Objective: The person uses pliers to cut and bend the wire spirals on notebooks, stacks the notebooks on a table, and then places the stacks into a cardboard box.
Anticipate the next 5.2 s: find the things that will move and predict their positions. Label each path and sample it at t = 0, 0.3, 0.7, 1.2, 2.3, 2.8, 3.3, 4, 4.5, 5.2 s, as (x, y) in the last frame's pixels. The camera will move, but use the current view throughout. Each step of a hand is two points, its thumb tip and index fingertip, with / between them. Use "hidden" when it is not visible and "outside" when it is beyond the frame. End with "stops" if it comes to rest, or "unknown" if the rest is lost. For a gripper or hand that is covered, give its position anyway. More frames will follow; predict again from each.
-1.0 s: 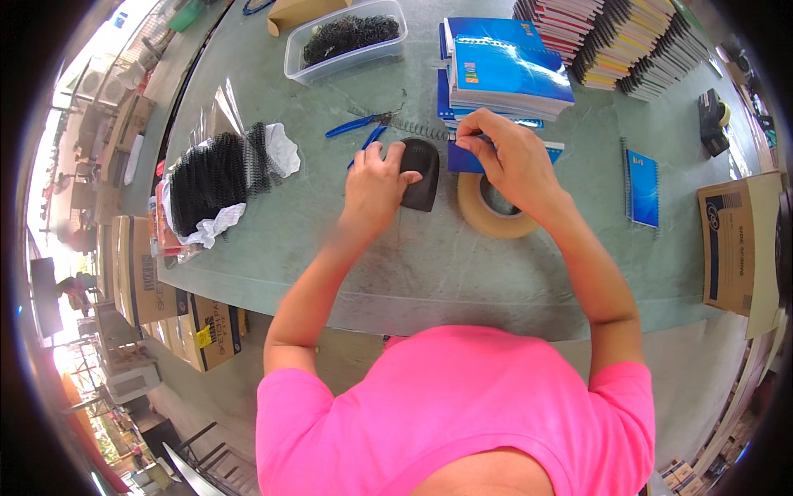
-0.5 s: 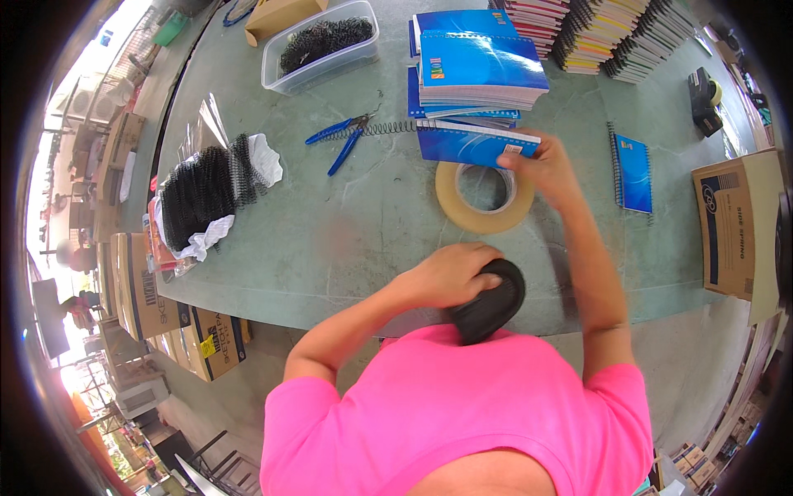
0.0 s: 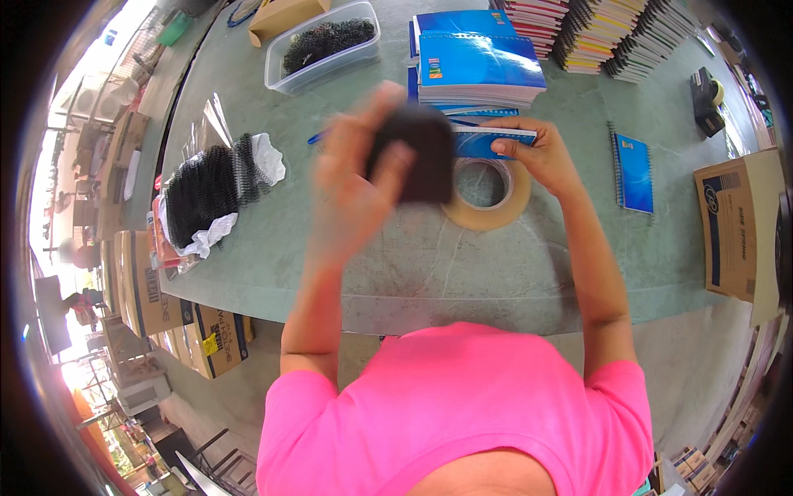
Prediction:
black rubber pad: (413, 154) (370, 128) (420, 171) (441, 166) (380, 219) (368, 206) stops
blue notebook with long wire spiral: (483, 143) (472, 142) (477, 149) (488, 147) (459, 144) (477, 151) (485, 150) (467, 141) (478, 151) (443, 149)
left hand: (410, 156)/(397, 116) (384, 143)/(391, 110) (418, 165)/(428, 139) (432, 140)/(440, 120) (380, 193)/(380, 171) (469, 149)/(459, 130) (489, 158)/(481, 139) (519, 152)/(519, 136) (502, 160)/(493, 146) (506, 162)/(512, 151)
right hand: (490, 148)/(479, 128) (491, 144)/(482, 125) (491, 150)/(481, 131) (489, 151)/(480, 132) (484, 149)/(472, 131) (503, 156)/(498, 134) (507, 162)/(504, 147) (508, 164)/(509, 149) (508, 165)/(508, 142) (505, 164)/(509, 151)

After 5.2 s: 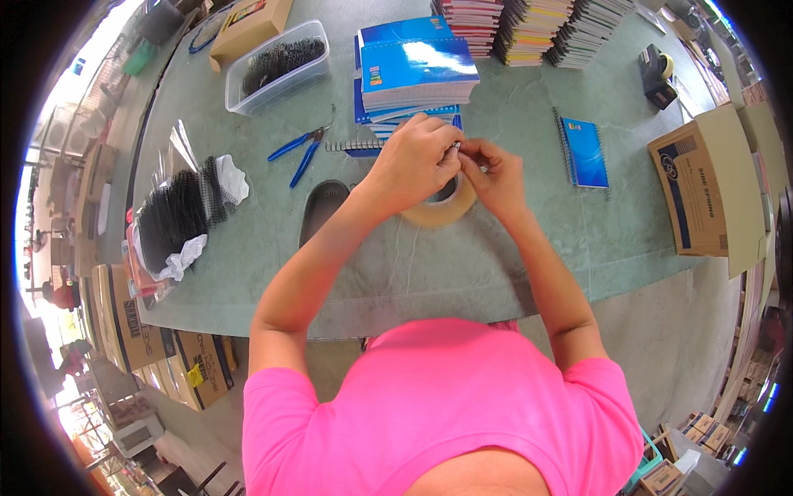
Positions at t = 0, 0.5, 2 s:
blue notebook with long wire spiral: (390, 150) (434, 153) (560, 157)
left hand: (452, 156)/(457, 145) (476, 168)/(476, 152) (286, 209)/(283, 207)
right hand: (453, 159)/(456, 148) (455, 174)/(447, 151) (421, 66)/(415, 54)

